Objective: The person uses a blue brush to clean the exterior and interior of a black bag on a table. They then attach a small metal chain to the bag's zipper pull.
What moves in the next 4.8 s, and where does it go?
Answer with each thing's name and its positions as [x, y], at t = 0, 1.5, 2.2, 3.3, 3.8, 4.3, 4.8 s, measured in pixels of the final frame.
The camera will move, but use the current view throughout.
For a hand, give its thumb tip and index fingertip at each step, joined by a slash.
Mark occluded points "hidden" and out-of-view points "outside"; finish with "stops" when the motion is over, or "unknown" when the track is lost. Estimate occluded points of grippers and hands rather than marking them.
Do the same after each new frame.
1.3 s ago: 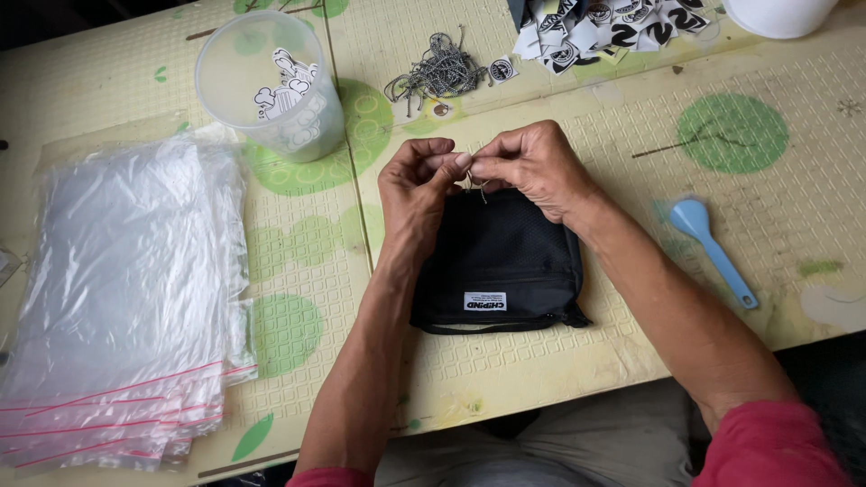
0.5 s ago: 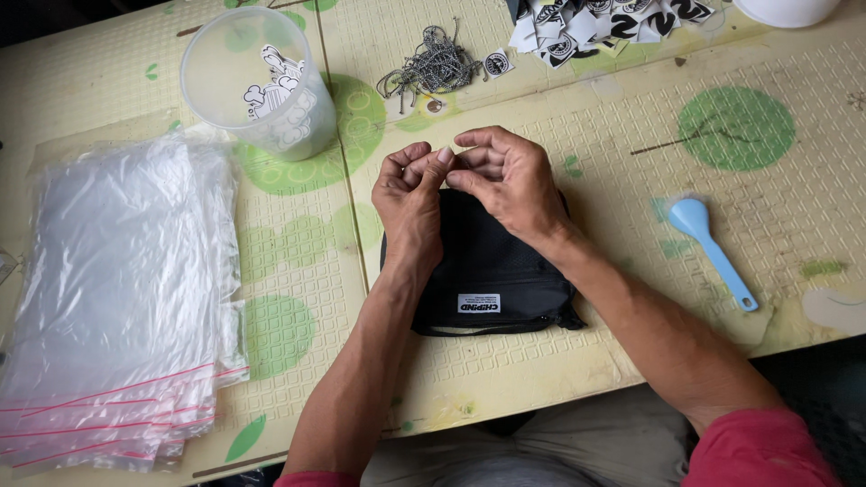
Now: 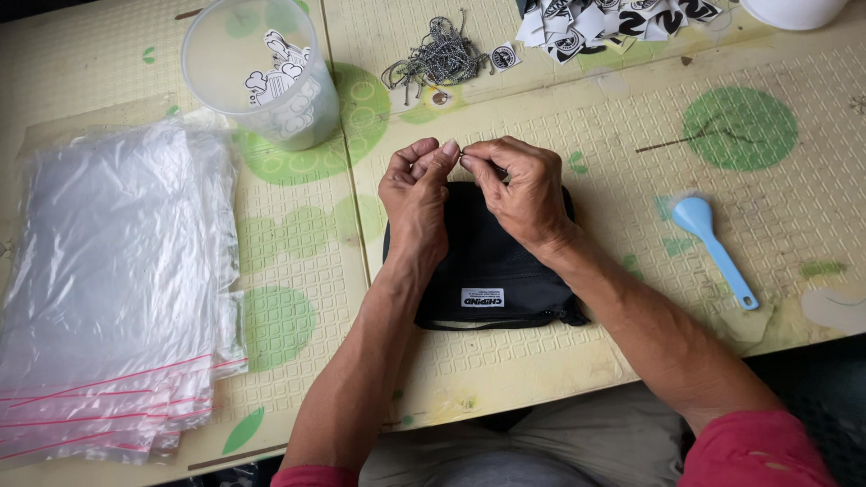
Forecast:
black zippered bag: [483, 257] [483, 257] [458, 230] [448, 219] stops
small metal chain: [464, 157] [532, 185] [544, 253] [531, 257] [529, 253] [526, 255] [536, 253]
left hand: [452, 142]/[434, 145] [503, 175]/[485, 160] [532, 265]/[531, 252] [505, 243]/[512, 230] [504, 247]/[511, 229] [504, 246]/[506, 222] [505, 261]/[515, 240]
right hand: [465, 151]/[459, 151] [522, 181]/[524, 184] [553, 251]/[552, 252] [525, 251]/[526, 256] [520, 247]/[523, 252] [518, 248]/[521, 253] [526, 246]/[528, 249]

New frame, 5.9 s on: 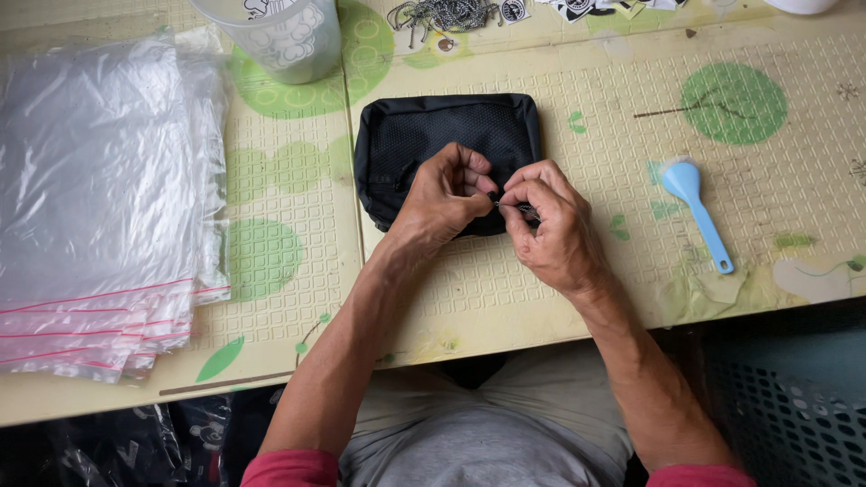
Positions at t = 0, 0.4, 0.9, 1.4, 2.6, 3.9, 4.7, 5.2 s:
left hand: [486, 200]/[490, 169] [488, 202]/[491, 172] [489, 204]/[492, 177] [487, 206]/[487, 173] [496, 205]/[492, 190] [495, 210]/[489, 189] [490, 207]/[493, 192] [501, 210]/[502, 193]
right hand: [504, 199]/[508, 204] [505, 206]/[506, 212] [508, 201]/[509, 209] [506, 201]/[508, 204] [505, 201]/[509, 212] [509, 206]/[520, 216] [517, 208]/[518, 193] [546, 203]/[532, 200]

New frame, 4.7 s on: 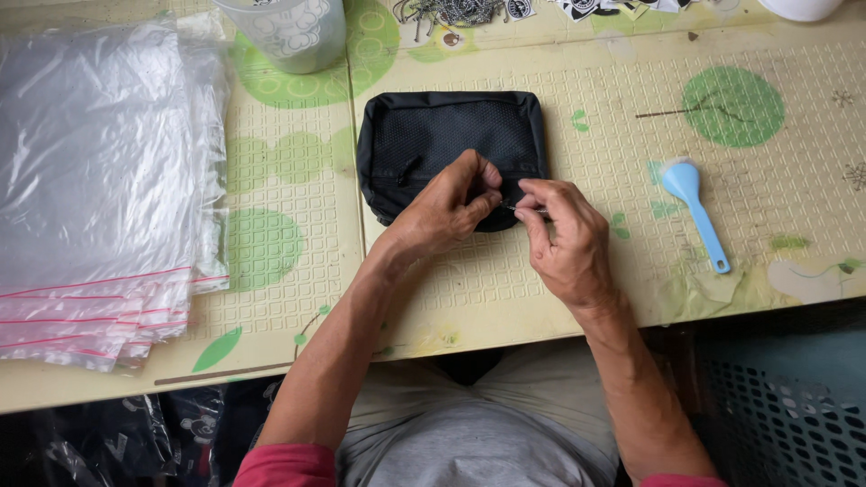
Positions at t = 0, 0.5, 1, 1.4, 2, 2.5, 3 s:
small metal chain: [516, 208] [524, 218] [517, 218] [518, 211] [533, 220] [532, 207] [519, 204]
left hand: [492, 202]/[496, 187] [504, 204]/[505, 187] [505, 202]/[507, 188] [506, 208]/[510, 193] [512, 199]/[518, 185] stops
right hand: [520, 202]/[522, 187] [551, 198]/[537, 195] [511, 218]/[520, 212] [529, 210]/[529, 209] [526, 235]/[562, 224] [554, 193]/[547, 188] [530, 201]/[523, 201]

